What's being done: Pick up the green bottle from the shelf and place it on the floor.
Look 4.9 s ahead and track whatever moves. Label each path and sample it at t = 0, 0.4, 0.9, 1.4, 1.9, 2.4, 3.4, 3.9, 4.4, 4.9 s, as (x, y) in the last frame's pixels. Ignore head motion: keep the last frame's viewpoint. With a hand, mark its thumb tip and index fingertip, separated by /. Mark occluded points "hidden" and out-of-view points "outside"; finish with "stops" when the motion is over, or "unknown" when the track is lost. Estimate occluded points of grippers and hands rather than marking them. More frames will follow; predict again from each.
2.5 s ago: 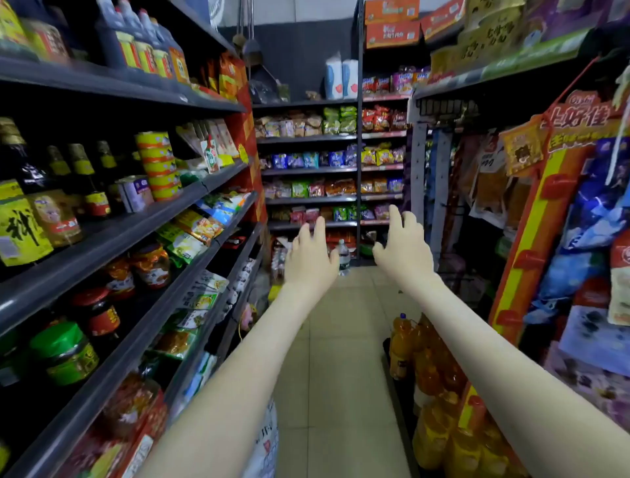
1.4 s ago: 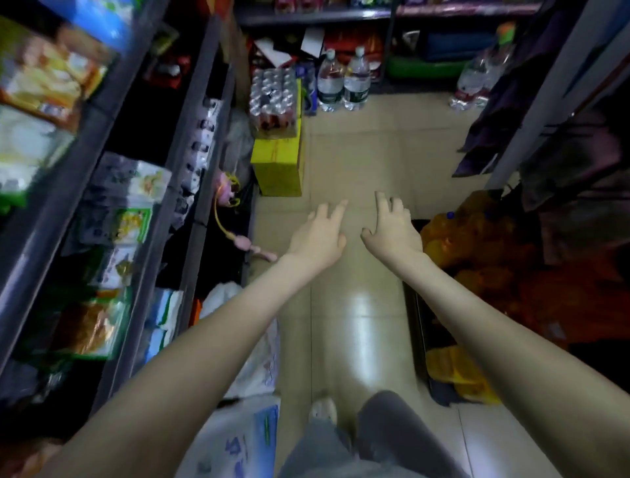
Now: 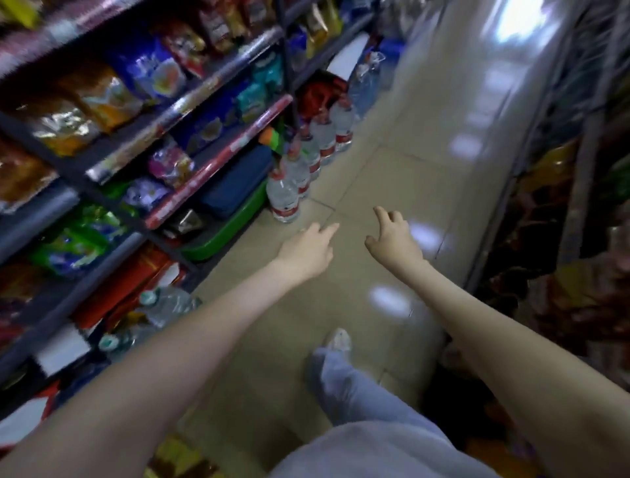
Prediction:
left hand: (331, 235)/(336, 209) (372, 114)/(381, 100) (457, 21)/(474, 17) outside outside outside outside outside outside outside
right hand: (372, 230)/(379, 201) (394, 121)/(406, 101) (469, 41)/(485, 19) outside outside outside outside outside outside outside

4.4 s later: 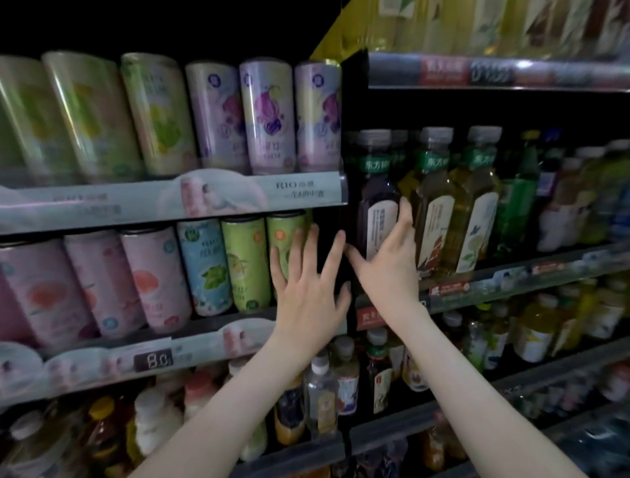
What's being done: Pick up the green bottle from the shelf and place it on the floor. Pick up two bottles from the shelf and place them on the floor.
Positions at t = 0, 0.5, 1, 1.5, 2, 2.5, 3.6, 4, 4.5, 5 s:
green soda bottle with yellow cap: (518, 197) (518, 197) (518, 197) (536, 197) (617, 197) (577, 376) outside outside stops
left hand: (344, 284)/(335, 232) (453, 275)/(458, 224) (488, 232)/(494, 197) (517, 235)/(503, 193) (615, 231)/(576, 196) (594, 406)/(548, 360) outside (524, 462)/(504, 440) (535, 264)/(517, 244) (493, 241)/(490, 211)
right hand: (348, 243)/(403, 197) (484, 234)/(515, 201) (499, 195)/(535, 148) (521, 203)/(547, 160) (618, 216)/outside (608, 361)/(608, 345) outside (526, 454)/(515, 429) (541, 266)/(539, 239) (469, 216)/(481, 174)

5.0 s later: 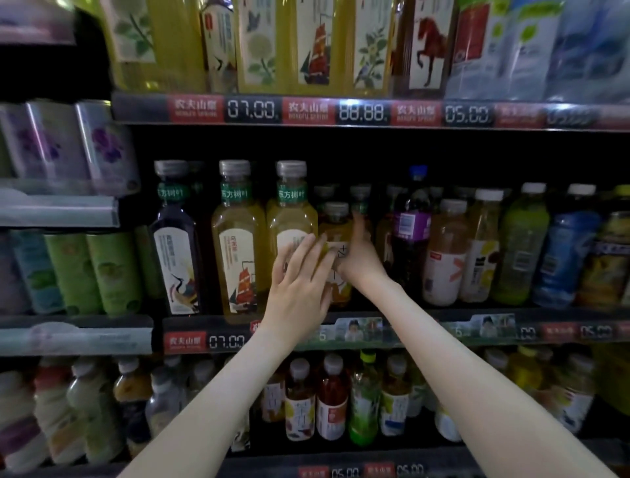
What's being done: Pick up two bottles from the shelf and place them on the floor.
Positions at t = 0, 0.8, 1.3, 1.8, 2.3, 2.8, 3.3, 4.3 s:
yellow fruit tea bottle with white illustrated label: (336, 251) (342, 267) (352, 264) (348, 270) (372, 320) outside outside hidden
dark purple soda bottle with blue cap: (411, 232) (411, 232) (407, 227) (403, 228) (452, 304) outside outside outside
left hand: (325, 282)/(328, 249) (359, 245)/(352, 207) (377, 256)/(357, 225) (370, 266)/(349, 233) (401, 328)/(367, 285) outside outside outside
right hand: (324, 252)/(350, 209) (340, 276)/(348, 229) (387, 228)/(432, 176) (388, 247)/(413, 194) (427, 324)/(456, 253) outside outside outside

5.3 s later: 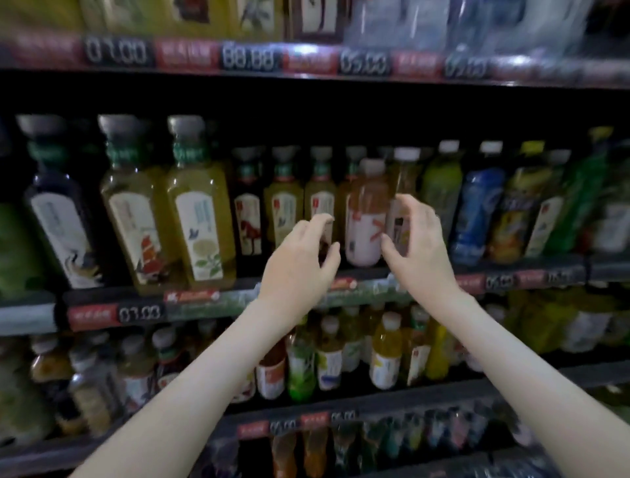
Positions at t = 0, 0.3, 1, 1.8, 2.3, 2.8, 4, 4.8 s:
peach drink bottle with white cap: (367, 214) (367, 214) (370, 218) (371, 284) outside outside outside outside
slim yellow juice bottle with white cap: (402, 197) (402, 197) (405, 211) (431, 302) outside outside outside outside
left hand: (339, 242)/(332, 213) (378, 217)/(370, 176) (376, 219)/(353, 167) (400, 315)/(354, 251) outside outside outside (387, 389)/(377, 348)
right hand: (384, 235)/(399, 196) (407, 218)/(424, 172) (385, 200)/(420, 147) (417, 303)/(440, 240) outside outside outside (410, 370)/(411, 325)

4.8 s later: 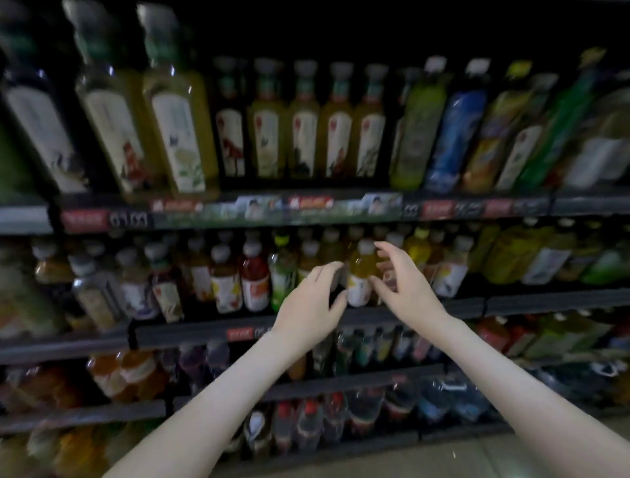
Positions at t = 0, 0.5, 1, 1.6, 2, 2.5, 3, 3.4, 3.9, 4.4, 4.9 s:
lime drink bottle with white cap: (419, 126) (419, 126) (419, 126) (418, 136) (443, 125) (438, 310) (412, 476) outside outside outside outside
blue sports drink bottle with white cap: (459, 128) (459, 128) (459, 128) (468, 139) (496, 136) (492, 307) outside outside outside stops
left hand: (347, 287)/(342, 256) (438, 159)/(435, 114) (430, 129)/(442, 68) (430, 141)/(437, 81) (458, 146)/(466, 89) (454, 332)/(460, 282) outside/(414, 454) outside outside outside (429, 378)/(416, 355)
right hand: (369, 275)/(375, 240) (481, 156)/(508, 108) (443, 134)/(466, 85) (453, 150)/(473, 101) (481, 152)/(511, 105) (482, 319)/(485, 277) outside/(450, 464) outside outside outside (446, 359)/(438, 352)

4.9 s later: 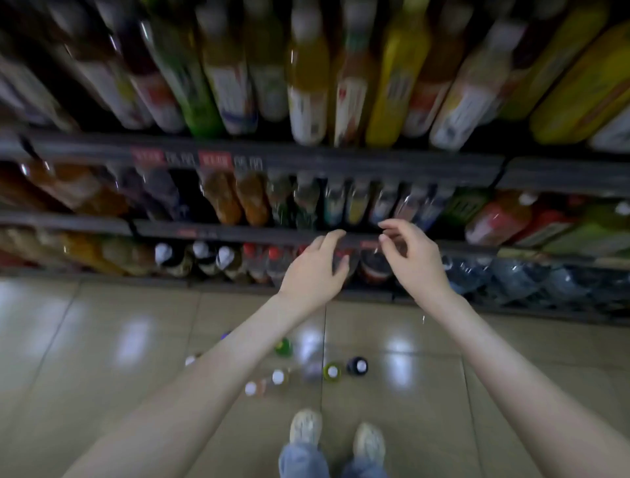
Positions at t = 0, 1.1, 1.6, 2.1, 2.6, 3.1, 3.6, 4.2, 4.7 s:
iced tea bottle with yellow cap: hidden outside outside hidden outside (398, 302) (353, 330) (350, 339) (348, 337)
green tea bottle with green neck band and white cap: outside outside outside outside outside (468, 321) (399, 371) (382, 358) (385, 357)
left hand: (349, 247)/(347, 218) outside outside unknown

